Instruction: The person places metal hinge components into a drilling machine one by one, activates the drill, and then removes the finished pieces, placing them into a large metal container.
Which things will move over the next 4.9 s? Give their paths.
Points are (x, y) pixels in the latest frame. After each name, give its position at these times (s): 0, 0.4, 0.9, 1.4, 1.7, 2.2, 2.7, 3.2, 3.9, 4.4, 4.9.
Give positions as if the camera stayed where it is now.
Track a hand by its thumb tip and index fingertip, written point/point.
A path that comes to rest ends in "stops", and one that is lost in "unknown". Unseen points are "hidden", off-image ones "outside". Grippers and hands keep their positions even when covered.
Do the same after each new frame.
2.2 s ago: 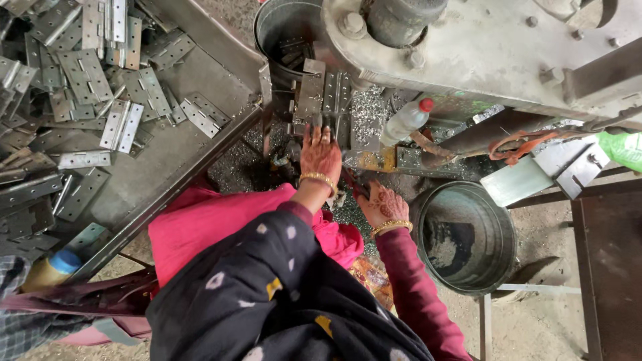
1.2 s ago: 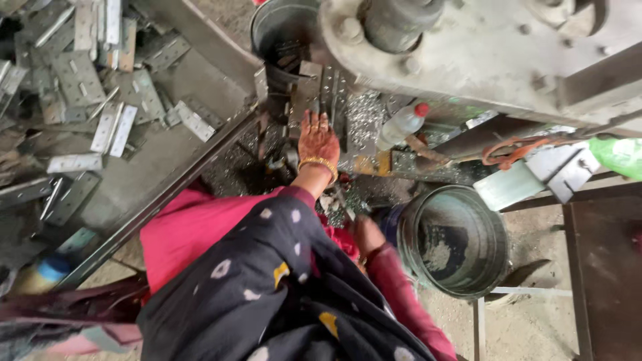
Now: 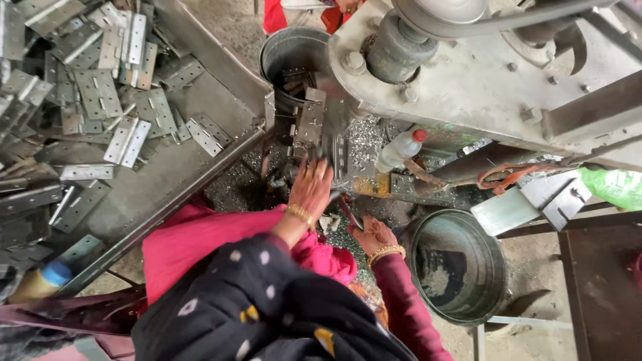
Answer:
metal crank lever with red handle: (350, 214) (354, 216) (352, 214) (350, 222) (349, 225) (347, 226) (350, 219) (351, 213) (355, 199) (360, 212) (353, 214)
steel butt hinge: (332, 156) (344, 142) (330, 139) (330, 142) (335, 135) (334, 130) (336, 126) (339, 117) (344, 115) stops
steel butt hinge: (209, 134) (209, 134) (209, 134) (209, 134) (209, 134) (209, 134) (209, 134) (209, 134) (195, 120) (211, 137) (336, 156)
left hand: (330, 184)/(328, 171) (356, 152)/(353, 142) (335, 160)/(332, 148) (335, 158)/(331, 147) (333, 158)/(330, 148) (335, 158)/(334, 151) (331, 151)/(334, 140) (335, 143)/(335, 132) (226, 134)/(207, 108) (202, 136)/(193, 119) (339, 176)/(335, 167)
right hand: (349, 228)/(362, 222) (349, 226)/(360, 222) (350, 230)/(363, 229) (352, 244)/(359, 240) (346, 242)/(354, 242) (344, 246)/(355, 245) (352, 242)/(362, 241) (352, 233)/(360, 232) (368, 204)/(379, 193) (369, 227)/(381, 219) (353, 232)/(366, 228)

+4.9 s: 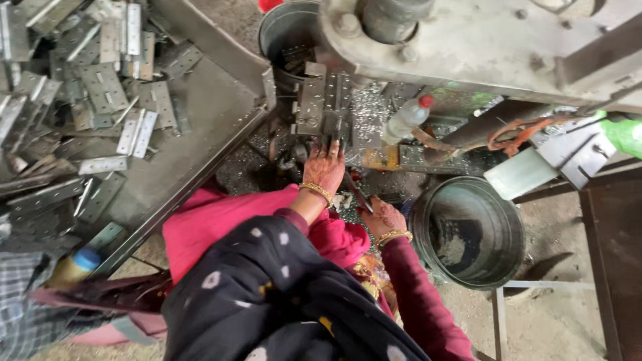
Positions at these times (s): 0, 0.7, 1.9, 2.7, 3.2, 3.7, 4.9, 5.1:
metal crank lever with red handle: (357, 193) (355, 196) (354, 207) (352, 210) (356, 195) (361, 188) (359, 206) (364, 198)
steel butt hinge: (332, 132) (331, 116) (334, 106) (332, 96) (337, 134) (331, 139) (337, 110) (342, 100)
left hand: (340, 154)/(335, 146) (336, 129)/(332, 120) (327, 126)/(322, 117) (328, 125)/(328, 105) (347, 150)/(351, 138) (334, 154)/(334, 147) (338, 133)/(337, 125) (337, 128)/(334, 125)
right hand: (358, 210)/(371, 205) (367, 220)/(368, 219) (354, 221)/(365, 226) (352, 224)/(363, 228) (357, 211)/(369, 196) (362, 206)/(375, 191) (356, 222)/(367, 222) (364, 222)/(376, 222)

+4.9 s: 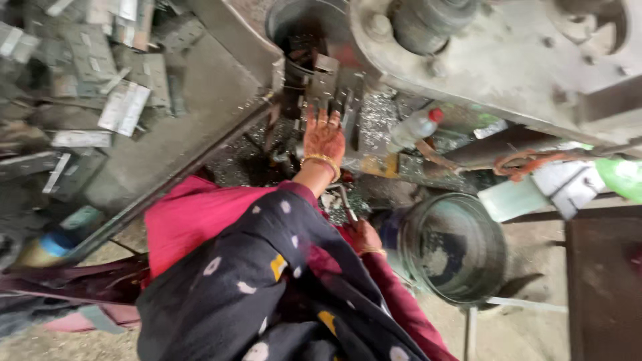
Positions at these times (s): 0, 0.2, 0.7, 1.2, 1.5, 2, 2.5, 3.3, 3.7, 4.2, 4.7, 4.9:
metal crank lever with red handle: (347, 207) (353, 199) (342, 211) (352, 182) (353, 177) (350, 174) (349, 186) (340, 209) (340, 205) (340, 204) (344, 200) (340, 209)
steel butt hinge: (339, 108) (344, 98) (340, 89) (339, 97) hidden hidden hidden hidden hidden hidden hidden hidden
steel butt hinge: (182, 33) (182, 33) (182, 33) (182, 33) (168, 34) (186, 65) (315, 133) (329, 123) (327, 120) (329, 109) (338, 93) (341, 91)
left hand: (336, 131)/(335, 123) (336, 126)/(332, 122) (335, 121)/(334, 106) (305, 116)/(297, 104) (184, 46)/(180, 42) (205, 84)/(203, 90) (308, 134)/(307, 114) (329, 145)/(326, 133) (327, 139)/(326, 128) (325, 135)/(324, 130) (327, 121)/(330, 108) (332, 116)/(334, 103)
right hand: (343, 222)/(353, 223) (350, 223)/(362, 224) (342, 221)/(349, 221) (368, 197)/(376, 186) (368, 182)/(376, 179) (367, 180)/(376, 175) (360, 199)/(372, 181) (344, 225)/(354, 221) (339, 222)/(350, 220) (341, 226)/(354, 227) (347, 225)/(359, 220) (339, 226)/(350, 219)

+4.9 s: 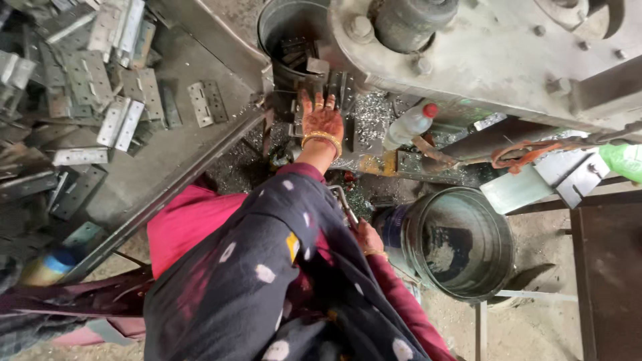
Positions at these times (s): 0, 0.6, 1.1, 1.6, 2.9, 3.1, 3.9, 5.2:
metal crank lever with red handle: (347, 210) (360, 196) (350, 188) (347, 200) (353, 203) (354, 190) (350, 200) (347, 206)
steel butt hinge: (339, 92) (356, 117) (325, 132) (323, 118) (338, 93) stops
steel butt hinge: (208, 103) (208, 103) (208, 103) (208, 103) (208, 103) (195, 89) (226, 132) (325, 121)
left hand: (333, 118)/(336, 105) (358, 139)/(362, 126) (327, 154)/(324, 143) (329, 139)/(328, 127) (309, 122)/(308, 106) (235, 102)/(218, 81) (235, 130)/(239, 124) (328, 144)/(325, 135)
right hand: (347, 227)/(357, 219) (373, 193)/(392, 175) (354, 198)/(368, 186) (350, 222)/(360, 220) (362, 218)/(375, 207) (374, 190)/(386, 179) (357, 217)/(370, 202) (348, 221)/(357, 220)

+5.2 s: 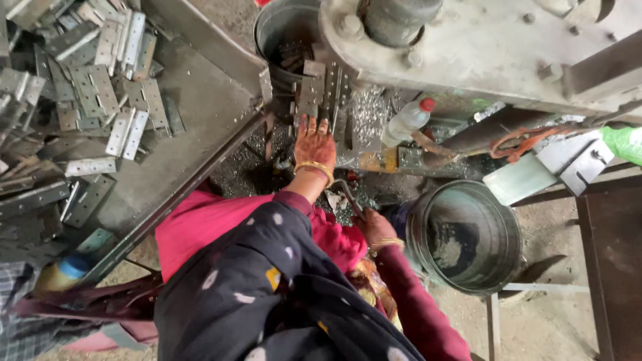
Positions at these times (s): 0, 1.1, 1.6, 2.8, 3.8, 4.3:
metal crank lever with red handle: (353, 202) (349, 205) (350, 183) (351, 193) (346, 197) (355, 202)
steel butt hinge: (325, 118) (331, 88) (325, 147) (324, 109) (325, 91) (333, 84)
left hand: (331, 141)/(327, 132) (329, 107)/(326, 97) (330, 151)/(336, 139) (327, 134)/(325, 125) (317, 124)/(315, 113) (156, 135)/(150, 130)
right hand: (354, 217)/(363, 216) (347, 219)/(356, 212) (358, 190)/(372, 169) (352, 213)/(363, 214) (357, 215)/(363, 214) (355, 219)/(366, 215)

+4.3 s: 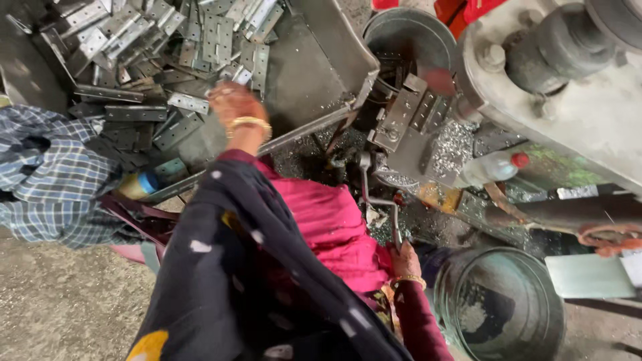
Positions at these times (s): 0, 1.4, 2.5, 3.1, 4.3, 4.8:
metal crank lever with red handle: (395, 226) (393, 214) (390, 224) (393, 209) (413, 204) (394, 218)
shiny steel butt hinge: (233, 80) (413, 135) (423, 132) (432, 107) (415, 151) (422, 139)
left hand: (250, 92)/(245, 86) (401, 153)/(402, 144) (409, 148)/(410, 136) (411, 131)/(412, 120) (399, 163)/(399, 154) (401, 155)/(403, 144)
right hand: (389, 242)/(400, 243) (389, 232)/(400, 237) (383, 239)/(392, 238) (388, 235)/(396, 237) (412, 222)/(427, 213) (389, 234)/(399, 238)

